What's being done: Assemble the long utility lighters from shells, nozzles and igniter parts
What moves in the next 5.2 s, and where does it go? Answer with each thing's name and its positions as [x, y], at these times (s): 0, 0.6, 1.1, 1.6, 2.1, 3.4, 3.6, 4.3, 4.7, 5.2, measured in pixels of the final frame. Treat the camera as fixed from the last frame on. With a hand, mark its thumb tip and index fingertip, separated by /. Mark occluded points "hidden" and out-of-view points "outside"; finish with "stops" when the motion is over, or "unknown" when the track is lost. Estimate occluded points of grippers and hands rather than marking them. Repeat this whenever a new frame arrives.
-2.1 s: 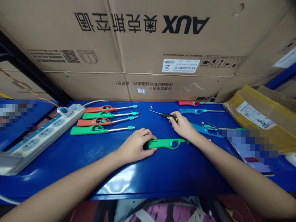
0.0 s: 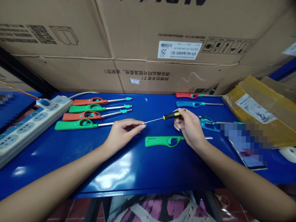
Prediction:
black and yellow screwdriver: [167, 117] [171, 116] [173, 122] [172, 124] [172, 124] [173, 122] [167, 127] [162, 131] [162, 130] [152, 134]
green utility lighter: [172, 141] [172, 141] [172, 141] [172, 141] [172, 141] [171, 141] [167, 141] [163, 141] [162, 141] [158, 142]
tiny screw: [144, 123] [145, 124] [148, 131] [147, 132] [147, 132] [149, 138] [145, 141] hidden hidden hidden
left hand: [147, 127]/[145, 125] [145, 127]/[145, 128] [146, 133]/[148, 133] [146, 134]/[148, 134] [147, 135]/[147, 135] [152, 148]/[153, 135] [151, 145]/[153, 138] [151, 147]/[151, 140] stops
right hand: [177, 108]/[177, 115] [183, 105]/[180, 112] [183, 114]/[183, 115] [182, 118]/[181, 117] [181, 119]/[180, 118] [175, 118]/[178, 110] [163, 127]/[167, 117] [156, 135]/[159, 126] [155, 135]/[158, 122] [152, 137]/[140, 126]

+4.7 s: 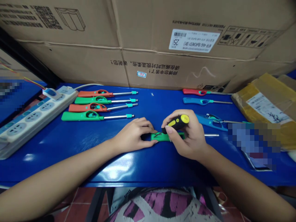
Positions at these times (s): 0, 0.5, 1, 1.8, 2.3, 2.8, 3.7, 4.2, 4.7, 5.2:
black and yellow screwdriver: [173, 125] [164, 128] [162, 120] [161, 123] [168, 124] [165, 122] [164, 128] [169, 125] [169, 125] [164, 124]
green utility lighter: [167, 137] [164, 138] [169, 137] [169, 137] [164, 137] [159, 137] [167, 138] [177, 135] [162, 139] [178, 136]
right hand: [165, 130]/[169, 117] [164, 132]/[152, 119] [164, 127]/[154, 109] [164, 127]/[150, 111] [160, 130]/[156, 116] [159, 130]/[153, 116] [165, 130]/[152, 120] [162, 132]/[155, 118] [159, 133]/[158, 116] [163, 130]/[151, 116]

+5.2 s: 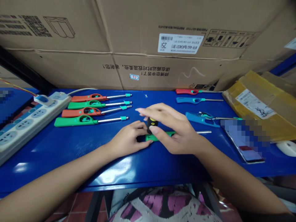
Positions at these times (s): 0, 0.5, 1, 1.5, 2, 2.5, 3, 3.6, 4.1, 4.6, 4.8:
black and yellow screwdriver: [152, 124] [150, 129] [152, 125] [151, 127] [150, 126] [152, 124] [150, 132] [181, 101] [159, 115] stops
green utility lighter: [170, 134] [168, 134] [170, 134] [169, 135] [167, 135] [169, 133] [168, 136] [164, 137] [159, 138] [155, 123] [155, 123]
left hand: [151, 141]/[151, 137] [152, 140]/[154, 134] [152, 141]/[153, 137] [152, 141]/[152, 137] [152, 141]/[152, 137] [152, 141]/[150, 138] [151, 142]/[149, 139] [144, 146]/[148, 135] [152, 143]/[154, 135] [144, 125]/[144, 130] [144, 124]/[144, 131]
right hand: [152, 129]/[139, 117] [151, 135]/[135, 120] [152, 131]/[139, 115] [149, 134]/[141, 123] [151, 133]/[140, 120] [149, 133]/[146, 119] [148, 139]/[144, 130] [191, 98]/[200, 87] [169, 116]/[164, 114] [174, 123]/[170, 121] [171, 124]/[168, 122]

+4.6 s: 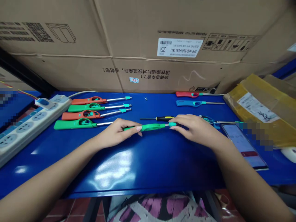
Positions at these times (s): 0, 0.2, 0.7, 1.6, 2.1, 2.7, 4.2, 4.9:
green utility lighter: [154, 127] [154, 127] [155, 135] [154, 132] [154, 133] [177, 101] [193, 97] [193, 97]
blue lighter shell cover half: [204, 124] [204, 124] [204, 124] [204, 124] [204, 124] [204, 124] hidden [151, 151]
blue lighter shell base half: [202, 119] [202, 119] [202, 119] [202, 119] [202, 119] [202, 119] hidden [151, 142]
metal nozzle tube with teal tip and wires: [225, 122] [225, 122] [225, 122] [225, 122] [225, 122] [225, 122] [225, 122] [176, 145]
left hand: [142, 129]/[143, 134] [143, 129]/[143, 135] [147, 142]/[146, 143] [147, 136]/[146, 141] [146, 136]/[142, 145] [168, 106]/[171, 101] unknown
right hand: [173, 128]/[170, 125] [170, 128]/[167, 126] [164, 136]/[163, 138] [165, 137]/[159, 131] [165, 135]/[162, 136] [175, 119]/[170, 115] [178, 116]/[187, 128] [167, 155]/[169, 146]

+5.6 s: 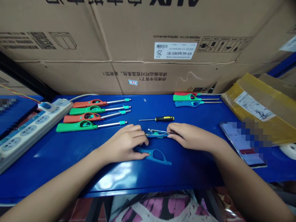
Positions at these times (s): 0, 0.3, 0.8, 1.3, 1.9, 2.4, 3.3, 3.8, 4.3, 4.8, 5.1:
blue lighter shell base half: [153, 135] [151, 130] [153, 132] [150, 132] [154, 136] [152, 135] [154, 140] [153, 142] [155, 141] stops
metal nozzle tube with teal tip and wires: [171, 134] [172, 129] [174, 125] [191, 127] [191, 127] [191, 127] [191, 127] [191, 127] [191, 127] [184, 125] [180, 125]
clear gas reservoir: [144, 133] [145, 130] [146, 124] [145, 122] [145, 122] [145, 122] [145, 122] [145, 122] [145, 122] [145, 126] [145, 126]
small teal trigger: [156, 134] [158, 139] [158, 139] [158, 139] hidden hidden hidden [167, 127] [170, 132] [171, 134] [171, 134]
left hand: [150, 155]/[147, 147] [145, 136]/[147, 127] [140, 129]/[144, 126] [143, 135]/[143, 134] [144, 144]/[145, 140] [146, 162]/[149, 153] [152, 160]/[150, 153] [145, 145]/[141, 138] [146, 135]/[148, 130] [143, 128]/[144, 125] [143, 128]/[145, 126]
right hand: [169, 135]/[171, 138] [170, 131]/[173, 135] [174, 127]/[171, 128] [165, 138]/[159, 137] [166, 128]/[162, 127] [161, 140]/[164, 135] [163, 143]/[164, 143] [169, 128]/[170, 126] [176, 134]/[176, 135] [171, 137]/[168, 136] [176, 127]/[175, 126]

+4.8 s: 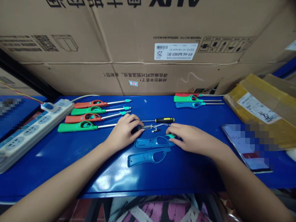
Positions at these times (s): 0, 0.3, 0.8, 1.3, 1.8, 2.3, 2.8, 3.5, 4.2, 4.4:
clear gas reservoir: [145, 127] [145, 128] [145, 124] [146, 142] [146, 143] [147, 140] [148, 141] [147, 141] [144, 146] [144, 145]
left hand: [143, 129]/[144, 126] [143, 129]/[145, 127] [142, 128]/[145, 124] [144, 145]/[151, 141] [144, 146]/[151, 143] [144, 143]/[151, 139] [141, 141]/[150, 139] [145, 146]/[152, 141] [143, 148]/[149, 146] [141, 148]/[147, 146]
right hand: [171, 139]/[168, 138] [176, 129]/[175, 128] [181, 129]/[181, 129] [181, 133]/[181, 133] [158, 145]/[156, 140] [157, 142]/[156, 143] [154, 147]/[154, 143] [157, 144]/[157, 146] [155, 145]/[154, 147] [154, 144]/[154, 146]

